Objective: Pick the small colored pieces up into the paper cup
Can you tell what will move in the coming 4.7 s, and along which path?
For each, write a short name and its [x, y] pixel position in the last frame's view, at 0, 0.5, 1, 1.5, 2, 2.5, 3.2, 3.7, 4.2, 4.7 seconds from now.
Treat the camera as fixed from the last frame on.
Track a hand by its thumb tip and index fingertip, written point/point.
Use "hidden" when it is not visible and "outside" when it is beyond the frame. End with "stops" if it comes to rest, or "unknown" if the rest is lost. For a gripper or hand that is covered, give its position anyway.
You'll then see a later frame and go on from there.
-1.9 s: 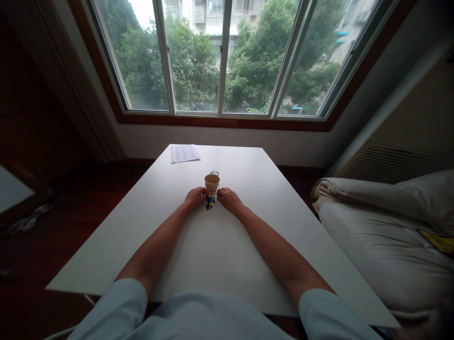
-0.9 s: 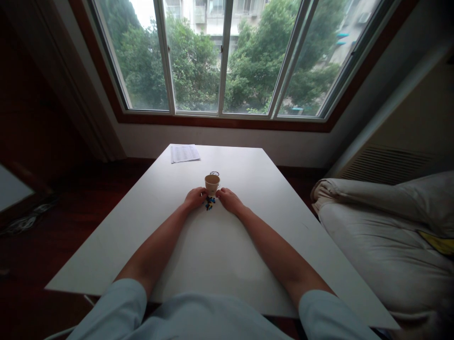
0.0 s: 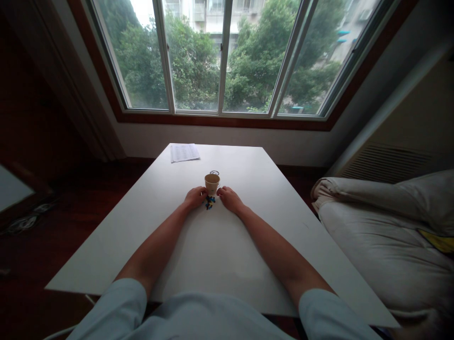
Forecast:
small red piece: hidden hidden [222, 198] [222, 198] [222, 198] [222, 198] [222, 196] [223, 194] [220, 187] [221, 185]
right hand: [222, 196]/[217, 195] [223, 192]/[218, 191] [225, 190]/[219, 191] [225, 188]/[219, 186] [224, 187]/[219, 179] [224, 187]/[222, 178] [224, 197]/[222, 196] [225, 193]/[223, 192] [223, 189]/[220, 190] [225, 187]/[220, 187]

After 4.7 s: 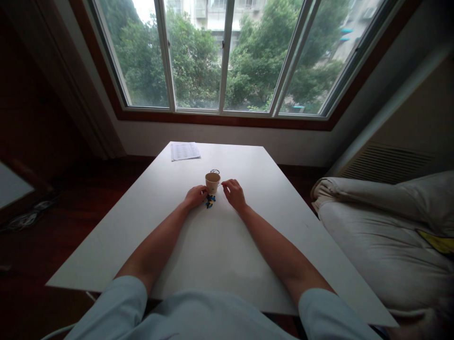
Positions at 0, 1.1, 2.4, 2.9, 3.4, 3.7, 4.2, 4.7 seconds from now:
right hand: [225, 186]/[220, 186] [224, 187]/[220, 179] [216, 201]/[212, 195] [215, 202]/[210, 197] [216, 201]/[211, 196] stops

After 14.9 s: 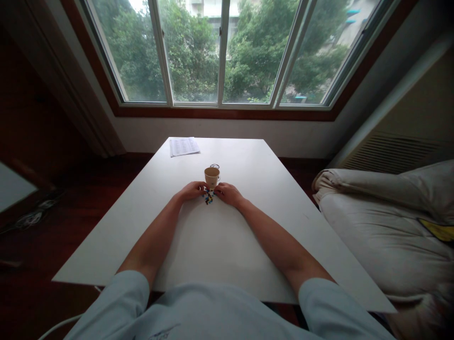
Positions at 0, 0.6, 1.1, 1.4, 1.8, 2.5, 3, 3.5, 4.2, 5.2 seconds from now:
right hand: [216, 192]/[215, 193] [221, 185]/[218, 184] [223, 182]/[217, 179] [223, 182]/[218, 181] [220, 182]/[218, 171] [223, 181]/[219, 179] [220, 190]/[218, 189] [220, 187]/[218, 188] [222, 183]/[218, 183] [220, 182]/[216, 172]

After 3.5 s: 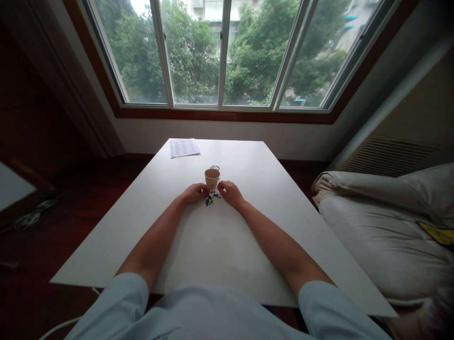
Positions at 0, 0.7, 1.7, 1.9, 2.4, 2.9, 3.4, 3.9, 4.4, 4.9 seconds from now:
left hand: [206, 195]/[209, 194] [206, 192]/[208, 192] [207, 188]/[208, 189] [207, 190]/[208, 190] [206, 193]/[208, 193] [209, 195]/[211, 193] [210, 204]/[214, 193] [210, 195]/[212, 192] [210, 194]/[209, 192] [203, 185]/[203, 185]
right hand: [220, 189]/[219, 190] [223, 185]/[218, 185] [220, 184]/[217, 174] [217, 186]/[215, 174] [220, 191]/[218, 192] [221, 198]/[216, 194] [222, 193]/[219, 191] [222, 188]/[220, 188] [224, 184]/[220, 182] [218, 186]/[216, 172]

